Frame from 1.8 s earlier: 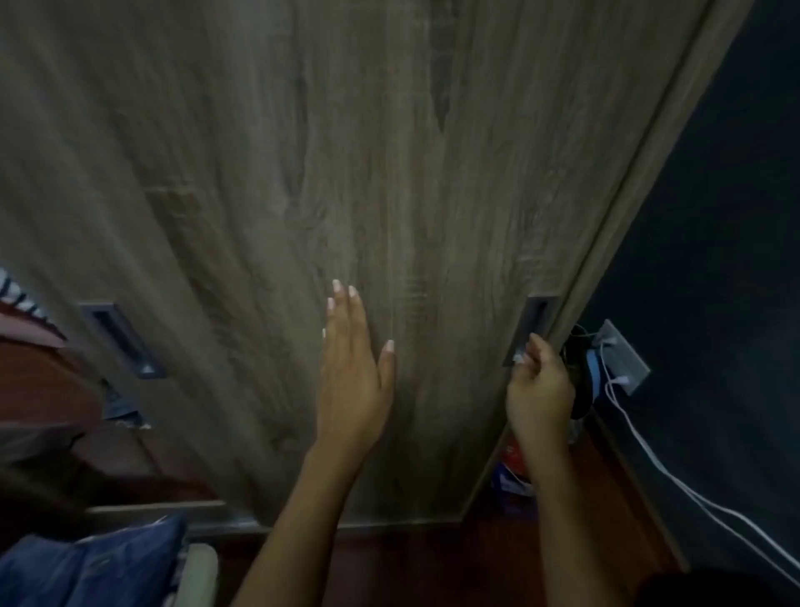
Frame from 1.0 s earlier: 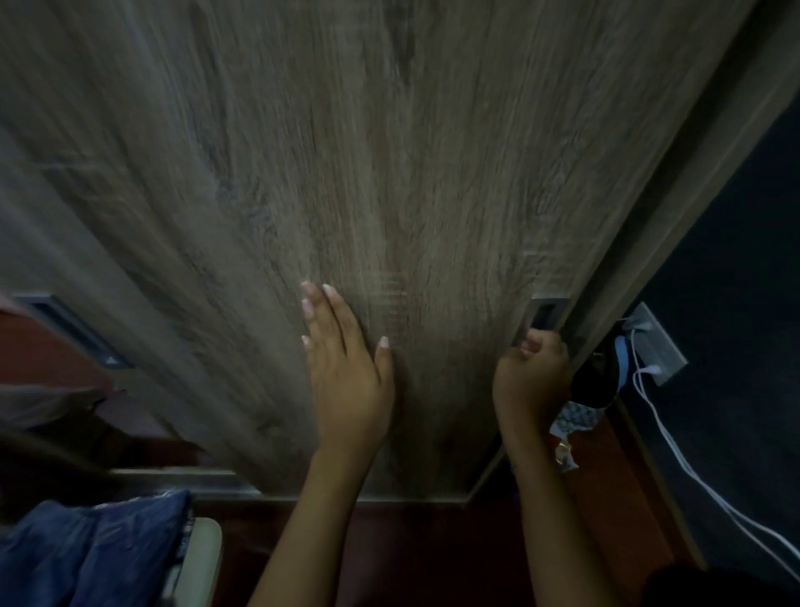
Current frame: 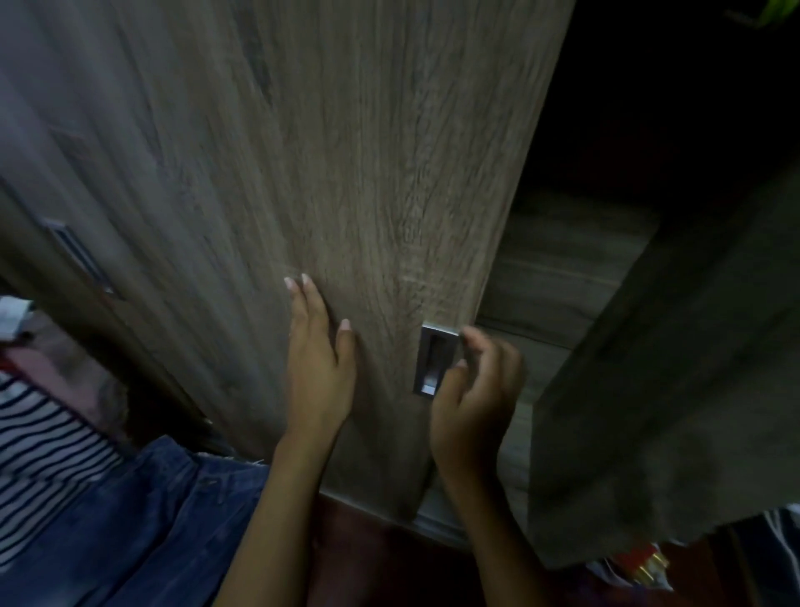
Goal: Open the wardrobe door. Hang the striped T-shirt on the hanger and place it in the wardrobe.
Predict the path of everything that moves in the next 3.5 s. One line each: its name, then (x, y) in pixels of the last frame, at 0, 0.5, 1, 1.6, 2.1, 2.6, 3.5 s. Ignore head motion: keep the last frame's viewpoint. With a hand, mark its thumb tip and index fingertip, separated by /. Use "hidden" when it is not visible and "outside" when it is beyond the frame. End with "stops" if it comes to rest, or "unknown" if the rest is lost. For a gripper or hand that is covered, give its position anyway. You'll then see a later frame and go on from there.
wooden sliding wardrobe door: (275, 194) (179, 162) (109, 147) (38, 147) (45, 144) outside outside
striped T-shirt: (44, 457) (44, 457) (44, 457) (44, 457) (44, 457) (44, 457) outside
left hand: (345, 320)/(301, 275) (284, 281)/(243, 239) (224, 254)/(183, 217) (167, 237)/(124, 207) (166, 256)/(120, 212) outside outside
right hand: (464, 361)/(465, 325) (358, 305)/(390, 257) (282, 281)/(314, 232) (211, 278)/(244, 227) (223, 294)/(257, 244) (121, 396)/(137, 357) outside

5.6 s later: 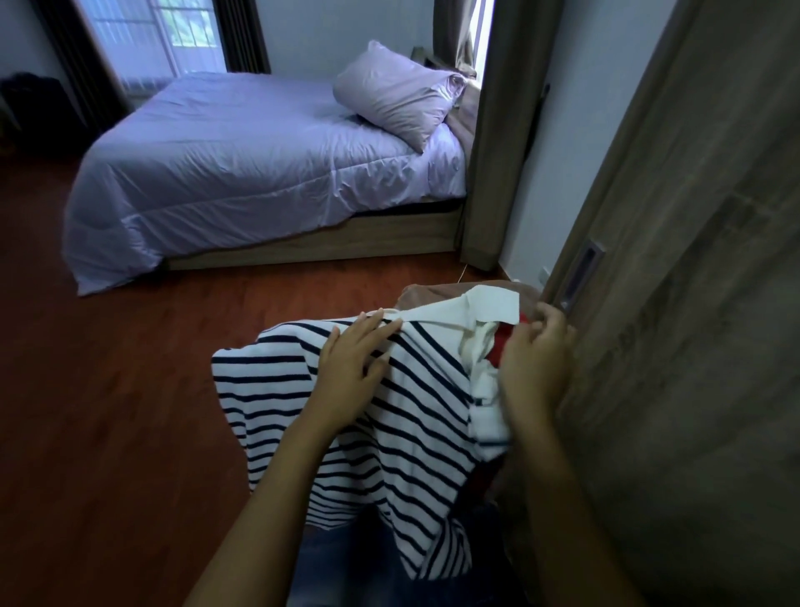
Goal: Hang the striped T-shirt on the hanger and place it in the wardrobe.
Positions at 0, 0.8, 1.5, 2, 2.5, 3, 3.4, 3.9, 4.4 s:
striped T-shirt: (394, 419) (387, 422) (382, 409) (361, 430) (362, 422) (384, 558) outside outside outside
left hand: (380, 351)/(397, 312) (372, 326)/(360, 285) (357, 232)/(366, 235) outside (193, 234)/(207, 240) (136, 466)/(131, 508) outside outside unknown
right hand: (529, 319)/(550, 303) (458, 260)/(446, 267) (509, 290)/(499, 288) (417, 135)/(459, 18) unknown

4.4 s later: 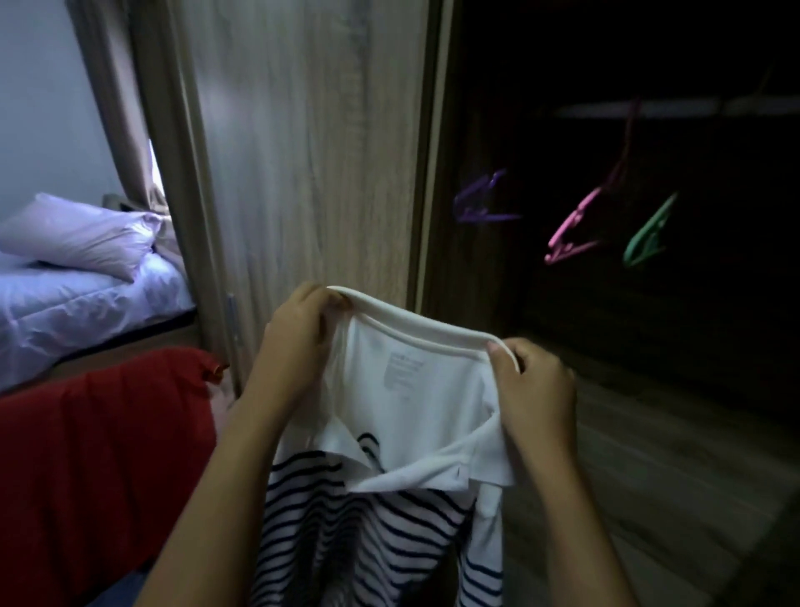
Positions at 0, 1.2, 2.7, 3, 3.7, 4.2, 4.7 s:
striped T-shirt: (388, 482) (398, 279) (419, 438) (419, 455) (430, 431) (462, 479) (448, 475)
purple hanger: (481, 200) (495, 146) (520, 298) (614, 205) (499, 346) (499, 356) (492, 354)
left hand: (324, 320)/(347, 306) (420, 148)/(443, 148) (436, 302)/(461, 286) (442, 299)/(471, 283) (366, 279)/(397, 249) (426, 302)/(473, 292) (443, 323)/(431, 318)
right hand: (500, 343)/(495, 367) (509, 119)/(520, 117) (577, 276)/(557, 276) (644, 256)/(594, 245) (550, 358)/(538, 386) (510, 350)/(516, 385) (508, 352)/(500, 378)

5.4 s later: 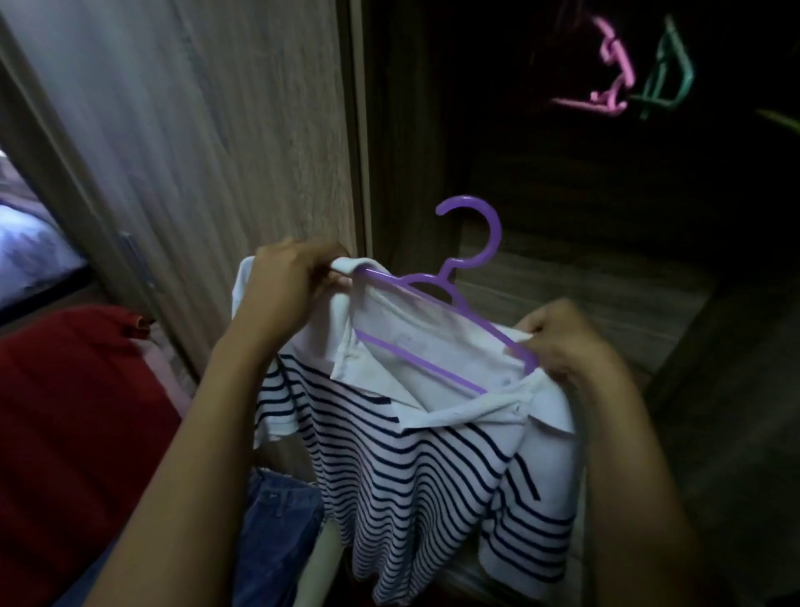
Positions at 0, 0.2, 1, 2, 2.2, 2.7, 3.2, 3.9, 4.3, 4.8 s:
striped T-shirt: (412, 438) (412, 438) (416, 409) (463, 459) (514, 455) (526, 417) (467, 290) (472, 180) (467, 183) outside
purple hanger: (435, 307) (428, 313) (432, 276) (471, 314) (513, 315) (510, 274) (495, 120) outside outside hidden
left hand: (343, 269)/(350, 270) (339, 282)/(347, 283) (323, 258)/(336, 259) (390, 310)/(393, 313) (415, 314)/(415, 293) (416, 247)/(426, 220) (376, 110)/(338, 16) outside outside outside
right hand: (506, 354)/(506, 349) (546, 295)/(529, 293) (516, 288)/(512, 280) (553, 342)/(558, 346) (580, 339)/(594, 349) (546, 336)/(532, 307) (514, 170)/(499, 165) outside (478, 25)/outside (436, 9)/outside

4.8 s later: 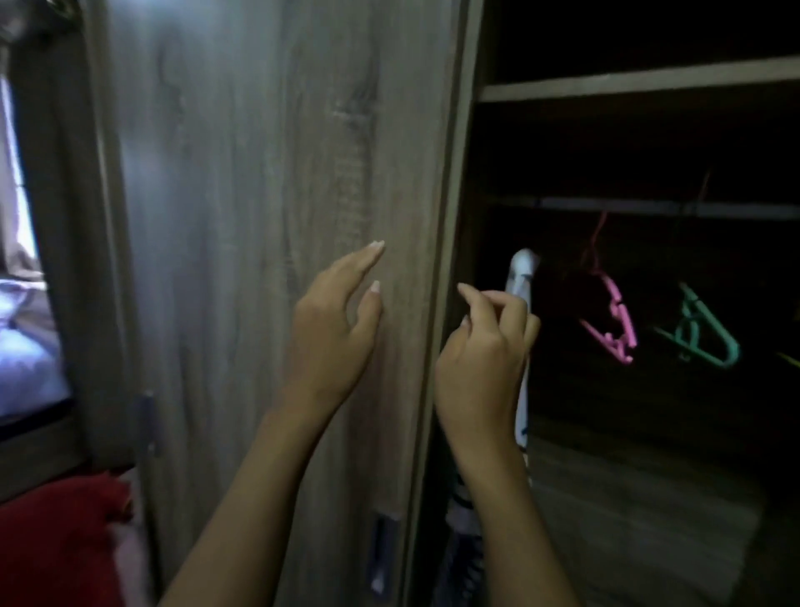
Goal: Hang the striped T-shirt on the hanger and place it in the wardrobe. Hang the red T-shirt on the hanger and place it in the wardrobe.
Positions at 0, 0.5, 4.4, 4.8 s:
red T-shirt: (60, 544) (60, 544) outside outside
left hand: (373, 282)/(375, 239) (62, 502)/(93, 472) outside outside
right hand: (472, 320)/(471, 280) (268, 475)/(250, 444) outside outside

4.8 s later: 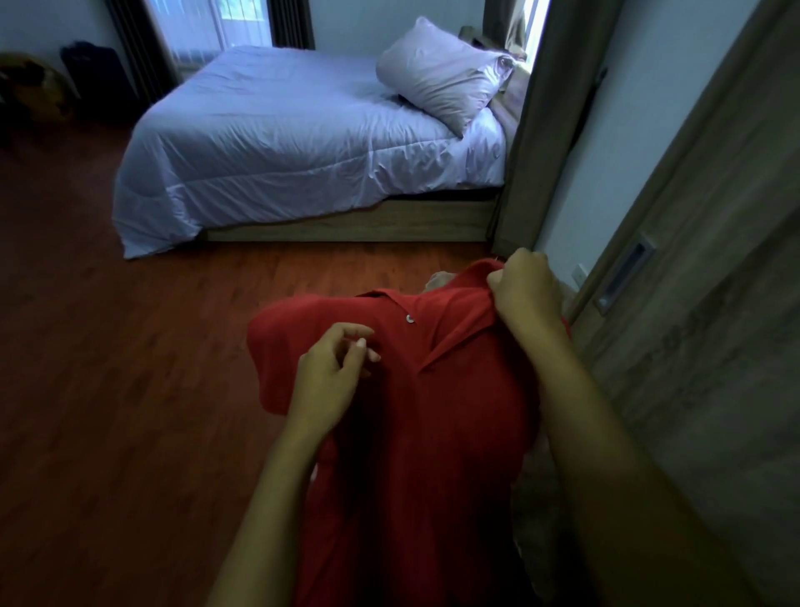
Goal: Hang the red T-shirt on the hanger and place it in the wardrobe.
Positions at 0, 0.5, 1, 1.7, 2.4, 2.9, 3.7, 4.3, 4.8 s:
red T-shirt: (412, 426) (426, 423) (449, 437) (441, 508) (431, 605) outside hidden hidden hidden
left hand: (361, 341)/(374, 331) (454, 302)/(462, 272) (525, 265)/(512, 264) (409, 340)/(406, 342) (367, 460)/(400, 450) outside/(499, 546) unknown
right hand: (506, 271)/(512, 269) (540, 320)/(537, 314) (532, 340)/(574, 298) (611, 329)/(597, 327) (724, 447)/(698, 434) unknown

